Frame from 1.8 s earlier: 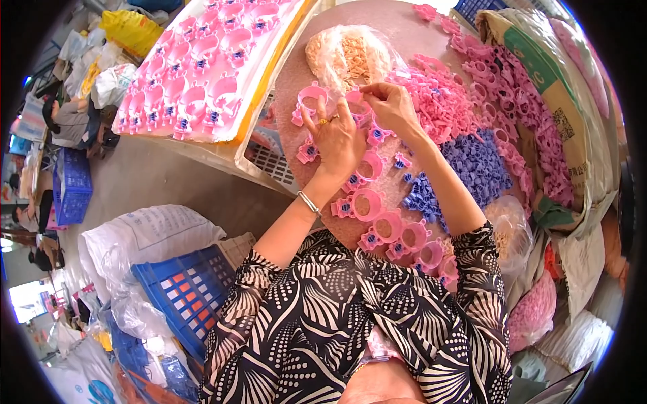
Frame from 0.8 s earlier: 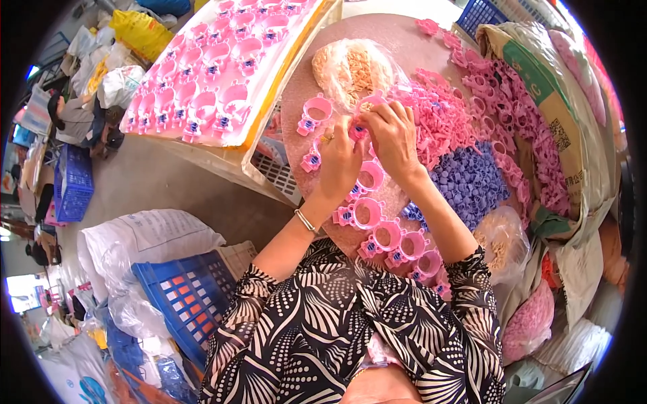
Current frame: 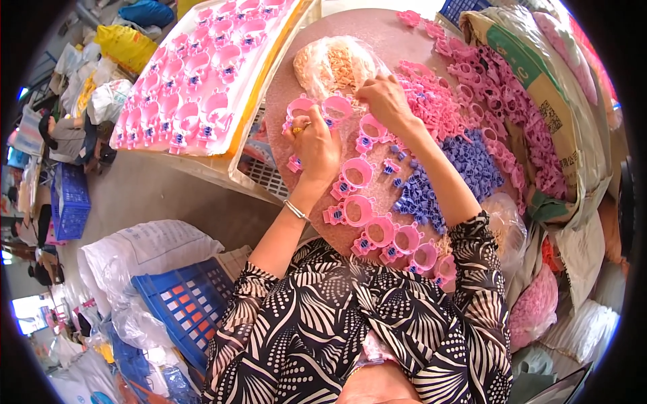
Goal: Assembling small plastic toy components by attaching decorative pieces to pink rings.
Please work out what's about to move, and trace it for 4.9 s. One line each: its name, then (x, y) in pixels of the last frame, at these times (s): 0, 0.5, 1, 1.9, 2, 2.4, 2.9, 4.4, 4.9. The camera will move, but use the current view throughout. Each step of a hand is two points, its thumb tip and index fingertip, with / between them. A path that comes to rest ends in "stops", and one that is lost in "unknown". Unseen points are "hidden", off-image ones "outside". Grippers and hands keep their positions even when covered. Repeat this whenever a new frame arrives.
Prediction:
pink toy ring with blue decoration: (370, 130) (370, 130) (370, 130) (370, 118) (368, 118) (368, 115) (380, 117) (377, 118) (374, 122)
left hand: (333, 130)/(317, 107) (331, 124)/(328, 105) (355, 143)/(348, 122) (373, 140)/(356, 118) (369, 140)/(352, 119) (368, 139)/(352, 116) (373, 141)/(365, 119) (370, 145)/(364, 121) (380, 150)/(372, 118)
right hand: (361, 94)/(358, 91) (359, 91)/(357, 92) (363, 96)/(354, 95) (387, 121)/(379, 106) (387, 122)/(377, 106) (386, 119)/(374, 110) (374, 124)/(376, 119) (379, 132)/(374, 127) (378, 137)/(372, 134)

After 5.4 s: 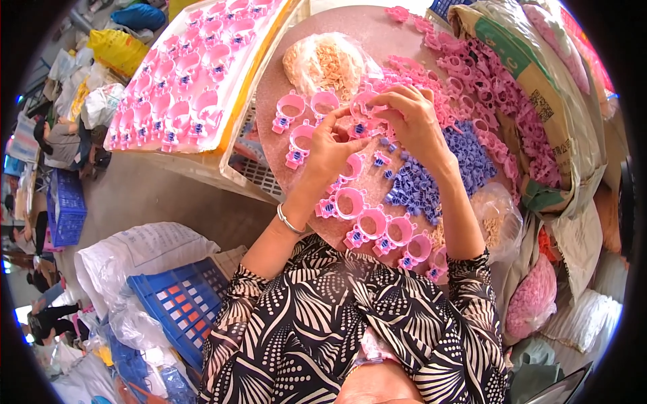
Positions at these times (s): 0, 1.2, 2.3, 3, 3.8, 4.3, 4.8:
pink toy ring with blue decoration: (364, 114) (355, 125) stops
pink toy ring with blue decoration: (350, 169) (350, 169) (341, 170) (337, 169) (339, 148) stops
left hand: (368, 141)/(354, 111) (340, 143)/(338, 143) (338, 188)/(325, 166) (330, 169)/(324, 154) (337, 171)/(329, 147) (331, 169)/(327, 148) (336, 173)/(332, 149)
right hand: (373, 118)/(371, 110) (369, 104)/(368, 95) (349, 159)/(343, 151) (342, 163)/(337, 158) (348, 159)/(343, 152) (344, 152)/(341, 147) (343, 164)/(336, 159)

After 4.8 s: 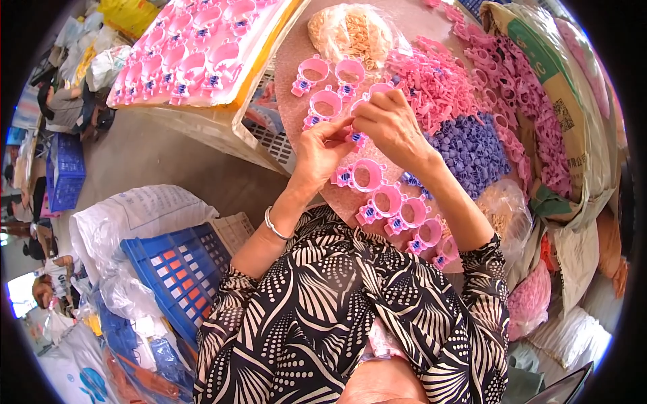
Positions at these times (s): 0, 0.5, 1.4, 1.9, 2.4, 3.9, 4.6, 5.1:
pink toy ring with blue decoration: (361, 121) (369, 121) (361, 132) (361, 141) (351, 138) (355, 130) stops
pink toy ring with blue decoration: (361, 176) (361, 176) (361, 176) (361, 176) (361, 176) (354, 164) (375, 158) (376, 157)
left hand: (354, 144)/(352, 119) (359, 137)/(355, 118) (353, 143)/(347, 131) (354, 139)/(352, 130) (341, 145)/(335, 134) (346, 185)/(340, 161) (365, 185)/(357, 162) (367, 186)/(358, 163)
right hand: (364, 135)/(358, 129) (373, 114)/(378, 100) (379, 118)/(382, 101) (360, 134)/(359, 130) (356, 130)/(347, 126) (388, 71)/(390, 66) (369, 168)/(378, 159) (374, 169)/(377, 158)

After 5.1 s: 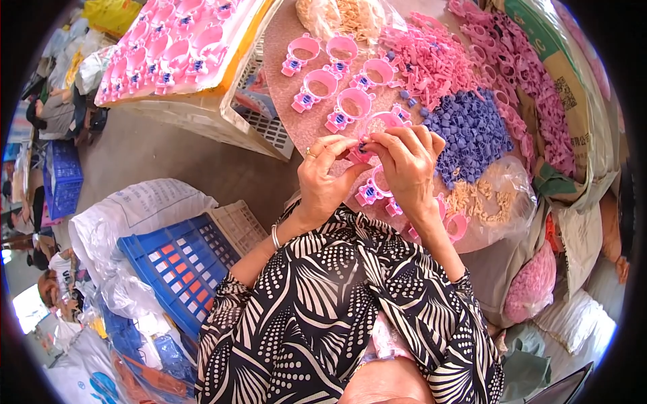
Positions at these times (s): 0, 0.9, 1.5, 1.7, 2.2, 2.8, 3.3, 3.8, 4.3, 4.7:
pink toy ring with blue decoration: (374, 133) (382, 137) (378, 140) (370, 140) (375, 150) (377, 140) (374, 145) (363, 134) stops
left hand: (366, 165)/(355, 141) (372, 168)/(361, 144) (365, 171)/(361, 148) (365, 169)/(352, 147) (367, 170)/(356, 147) (368, 169)/(359, 146) (361, 172)/(355, 150) (351, 161)/(341, 140) (343, 162)/(336, 142) (341, 165)/(339, 154)
right hand: (372, 146)/(375, 135) (382, 149)/(379, 142) (378, 146)/(379, 144) (381, 143)/(386, 138) (385, 155)/(374, 144) (384, 154)/(376, 149) (374, 153)/(370, 150) (429, 119)/(425, 109) (382, 42)/(373, 40) (355, 45)/(351, 40)

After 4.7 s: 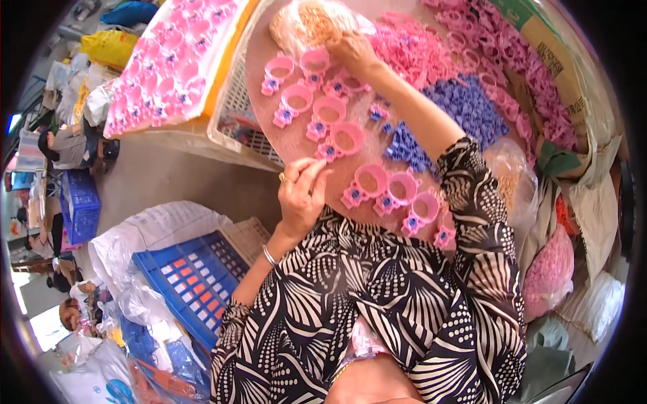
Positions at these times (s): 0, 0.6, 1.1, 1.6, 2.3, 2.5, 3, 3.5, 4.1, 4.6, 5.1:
pink toy ring with blue decoration: (367, 184) (357, 169) (355, 175) (361, 173) (362, 167) (362, 166) (363, 168) (360, 155) (364, 166) stops
small bunch of tan rubber bands: hidden (359, 64) (375, 157) (360, 167) hidden hidden hidden hidden (413, 181) hidden hidden
left hand: (327, 172)/(322, 162) (346, 193)/(337, 175) (355, 185)/(344, 170) (351, 172)/(349, 164) (345, 188)/(344, 167) (343, 187)/(348, 169) (355, 193)/(352, 179) (353, 186)/(341, 164) (386, 227)/(371, 193) (384, 206)/(383, 192) (389, 207)/(385, 189)
right hand: (336, 55)/(331, 51) (365, 63)/(357, 61) (383, 151)/(361, 143) (368, 172)/(361, 160) (363, 171)/(361, 164) (363, 171)/(361, 163) (362, 171)/(363, 164) (400, 157)/(386, 164) (418, 177)/(402, 164) (416, 187)/(412, 178) (410, 193)/(407, 188)

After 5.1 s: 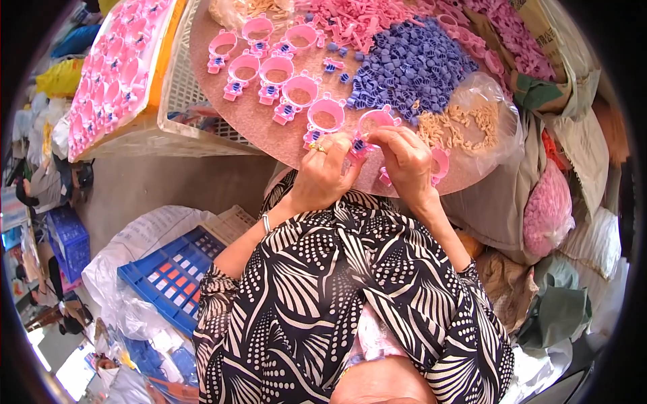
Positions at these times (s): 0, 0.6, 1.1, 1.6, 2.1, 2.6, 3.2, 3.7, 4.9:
pink toy ring with blue decoration: (388, 175) (388, 175) (388, 175) (388, 175) (388, 175) (407, 152) (412, 153) (410, 152) (392, 146)
left hand: (361, 159)/(351, 139) (358, 159)/(347, 148) (356, 164)/(345, 156) (356, 163)/(345, 153) (367, 170)/(348, 150) (388, 190)/(382, 164) (395, 184)/(392, 156) (384, 180)/(385, 158) (381, 181)/(374, 157)
right hand: (380, 139)/(375, 134) (371, 143)/(362, 136) (369, 139)/(356, 134) (372, 130)/(370, 127) (414, 155)/(411, 148) (410, 168)/(407, 160) (410, 167)/(413, 159) (398, 165)/(399, 159) (462, 123)/(463, 114)

